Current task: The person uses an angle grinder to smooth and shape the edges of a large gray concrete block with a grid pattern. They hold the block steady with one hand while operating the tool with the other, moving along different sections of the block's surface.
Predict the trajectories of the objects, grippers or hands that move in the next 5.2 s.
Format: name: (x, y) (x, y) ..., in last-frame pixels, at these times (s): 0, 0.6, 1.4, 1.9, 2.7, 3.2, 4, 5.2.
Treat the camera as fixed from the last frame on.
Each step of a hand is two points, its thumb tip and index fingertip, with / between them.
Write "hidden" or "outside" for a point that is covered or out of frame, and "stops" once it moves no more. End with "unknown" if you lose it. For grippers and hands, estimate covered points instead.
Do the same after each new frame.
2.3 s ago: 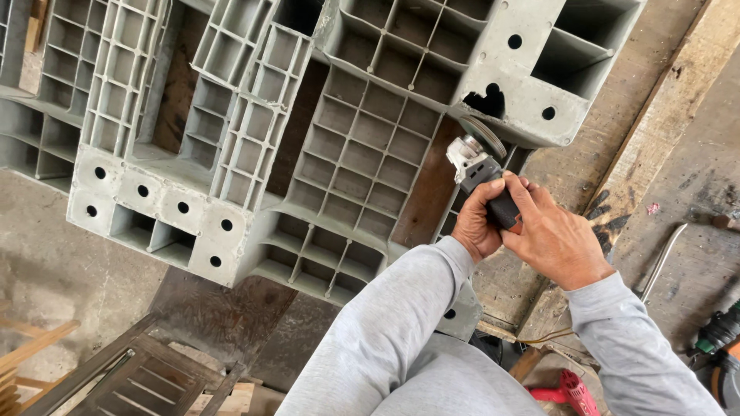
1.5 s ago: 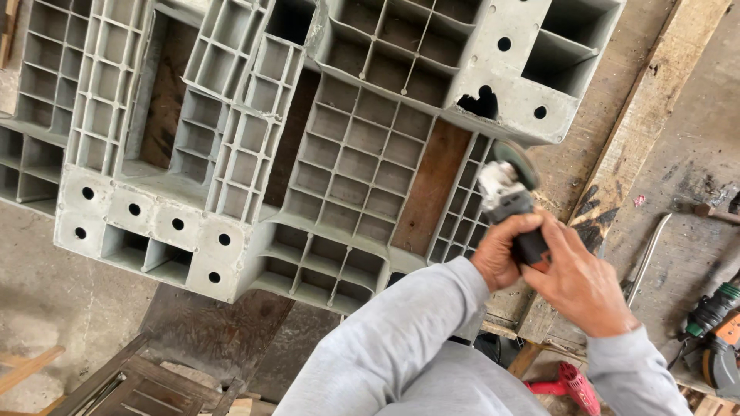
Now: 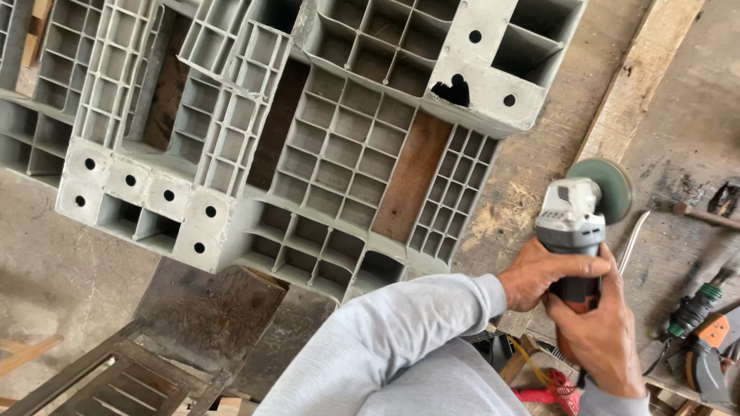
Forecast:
red and black angle grinder: (575, 245) (517, 261) (494, 276) (538, 269) (477, 234) (441, 254) (437, 270) (427, 267)
large gray grid-patterned block: (318, 121) (318, 121) (318, 121) (318, 121) (301, 127) (335, 161) (322, 174) (310, 163)
left hand: (596, 267)/(596, 253) (541, 299)/(534, 266) (464, 335)/(468, 270) (210, 258)/(196, 257) (153, 223)/(155, 225) (296, 268)/(270, 253) (289, 286)/(281, 277) (292, 286)/(282, 275)
right hand: (552, 297)/(607, 246) (484, 299)/(512, 256) (484, 282)/(496, 261) (547, 275)/(526, 250) (473, 243)/(462, 224) (429, 260)/(428, 247) (427, 275)/(420, 268) (413, 275)/(417, 260)

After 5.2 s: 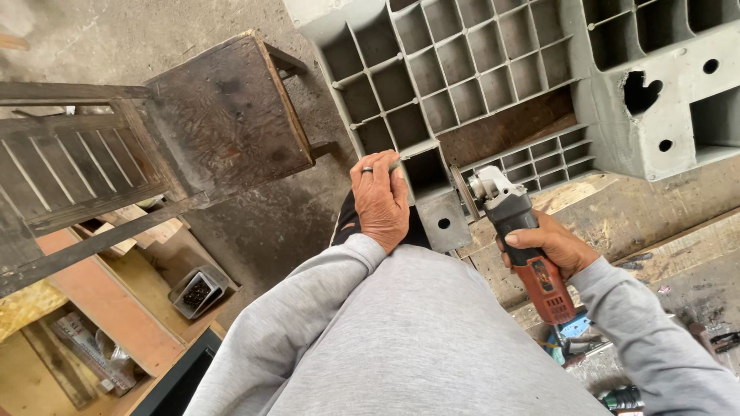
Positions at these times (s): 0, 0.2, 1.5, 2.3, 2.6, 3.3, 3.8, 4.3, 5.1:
red and black angle grinder: (519, 240) (517, 239) (521, 243) (525, 244) (525, 244) (533, 256) (524, 243) (526, 241) (540, 239)
right hand: (509, 239)/(504, 228) (506, 241)/(503, 231) (511, 246)/(507, 234) (514, 249)/(511, 237) (514, 250)/(511, 238) (521, 261)/(518, 246) (513, 248)/(507, 229) (518, 246)/(509, 231) (530, 244)/(518, 239)

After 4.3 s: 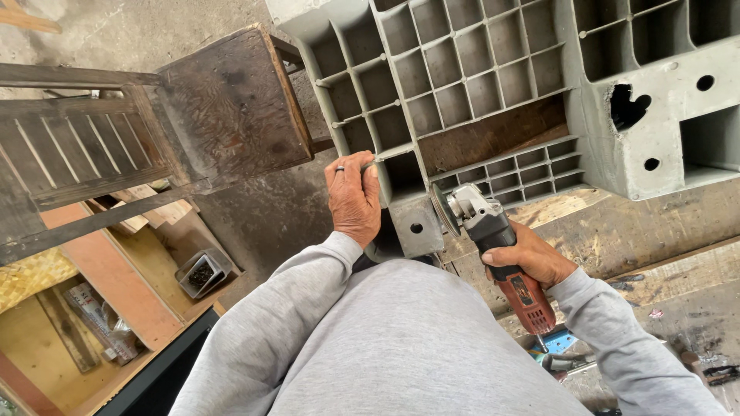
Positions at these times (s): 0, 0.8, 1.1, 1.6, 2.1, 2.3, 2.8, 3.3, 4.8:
red and black angle grinder: (501, 252) (513, 252) (506, 233) (511, 242) (511, 234) (511, 232) (498, 206) (510, 234) (502, 222)
right hand: (489, 257)/(487, 241) (500, 256)/(494, 249) (497, 237)/(490, 228) (498, 248)/(492, 242) (500, 234)/(493, 225) (500, 233)/(492, 226) (485, 211)/(482, 208) (497, 238)/(496, 230) (489, 227)/(489, 217)

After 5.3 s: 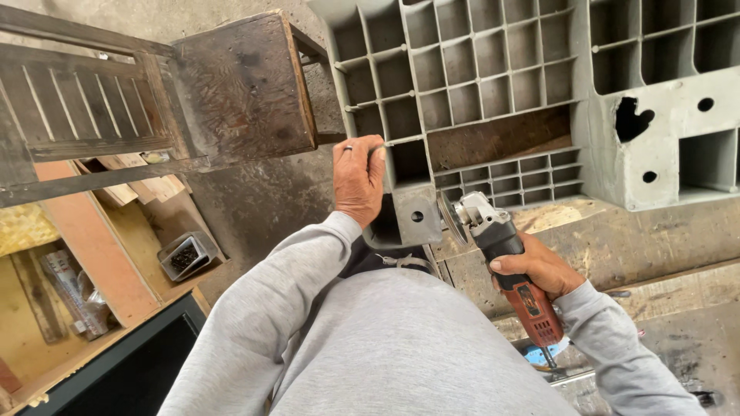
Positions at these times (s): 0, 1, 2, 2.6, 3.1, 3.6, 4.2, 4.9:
red and black angle grinder: (508, 261) (507, 245) (494, 205) (503, 224) (496, 221) (490, 201) (493, 217) (493, 214)
large gray grid-patterned block: (532, 72) (537, 70) (542, 64) (540, 62) (539, 63) (539, 59) stops
left hand: (382, 152)/(380, 143) (381, 148)/(379, 140) (381, 147)/(379, 142) (380, 130)/(371, 143) (373, 122)/(365, 135) stops
right hand: (494, 263)/(491, 252) (496, 246)/(488, 231) (485, 213)/(482, 199) (492, 231)/(487, 215) (483, 220)/(479, 206) (482, 211)/(479, 197) (480, 214)/(476, 202) (480, 207)/(475, 199)

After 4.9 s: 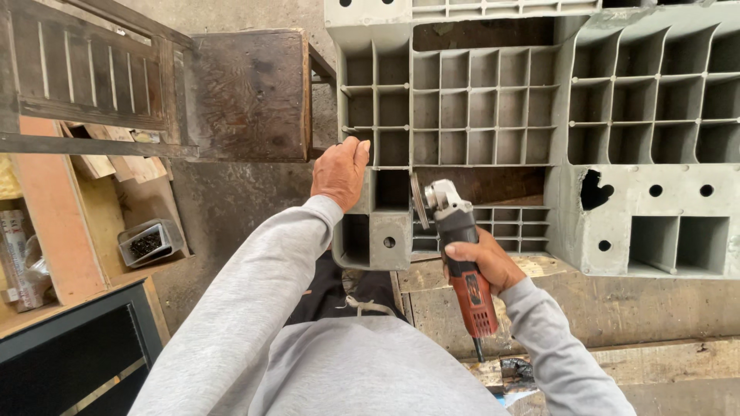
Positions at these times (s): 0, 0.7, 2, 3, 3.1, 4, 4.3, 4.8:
red and black angle grinder: (461, 252) (462, 262) (460, 241) (461, 243) (462, 246) (471, 311) (469, 298) (468, 286)
right hand: (450, 243)/(447, 235) (448, 249)/(446, 242) (449, 243)/(450, 235) (450, 243)/(452, 235) (450, 243)/(452, 236) (459, 308)/(458, 302) (453, 294)/(454, 285) (454, 283)/(455, 270)

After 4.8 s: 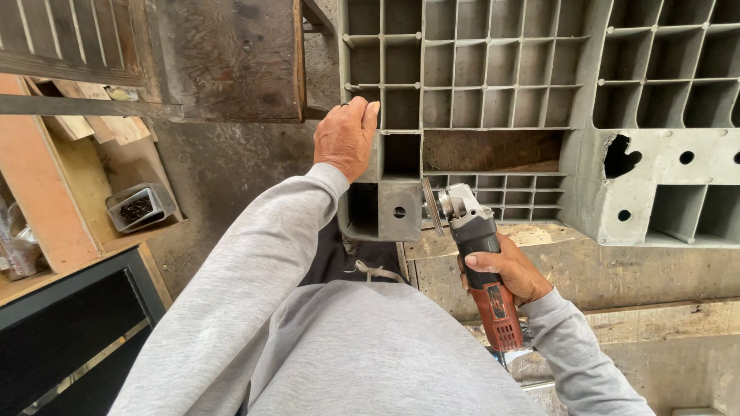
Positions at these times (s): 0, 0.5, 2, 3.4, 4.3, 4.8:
red and black angle grinder: (481, 260) (480, 256) (478, 268) (481, 273) (471, 237) (472, 225)
right hand: (468, 258)/(466, 243) (465, 249)/(464, 239) (462, 265)/(463, 252) (468, 269)/(463, 259) (465, 235)/(458, 229) (465, 226)/(460, 216)

